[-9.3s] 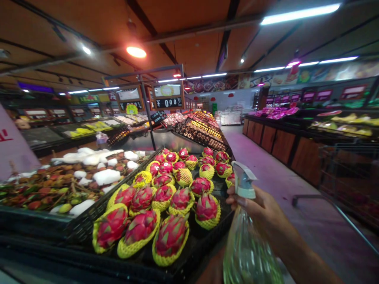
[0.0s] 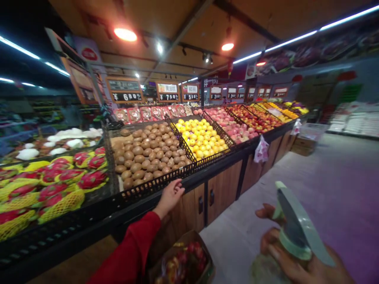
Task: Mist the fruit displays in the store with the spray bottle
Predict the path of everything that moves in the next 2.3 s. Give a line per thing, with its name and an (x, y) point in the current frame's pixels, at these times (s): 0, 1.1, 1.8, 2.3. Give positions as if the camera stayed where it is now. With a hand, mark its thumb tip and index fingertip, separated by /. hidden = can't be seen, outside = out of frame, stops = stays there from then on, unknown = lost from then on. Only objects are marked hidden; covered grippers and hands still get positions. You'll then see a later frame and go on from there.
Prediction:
clear spray bottle: (284, 251) (215, 163) (196, 148) (199, 141)
left hand: (183, 189)/(182, 181) (158, 171)/(155, 171) stops
right hand: (268, 242)/(261, 235) (210, 166)/(203, 160) (190, 149)/(185, 146) (194, 141)/(189, 140)

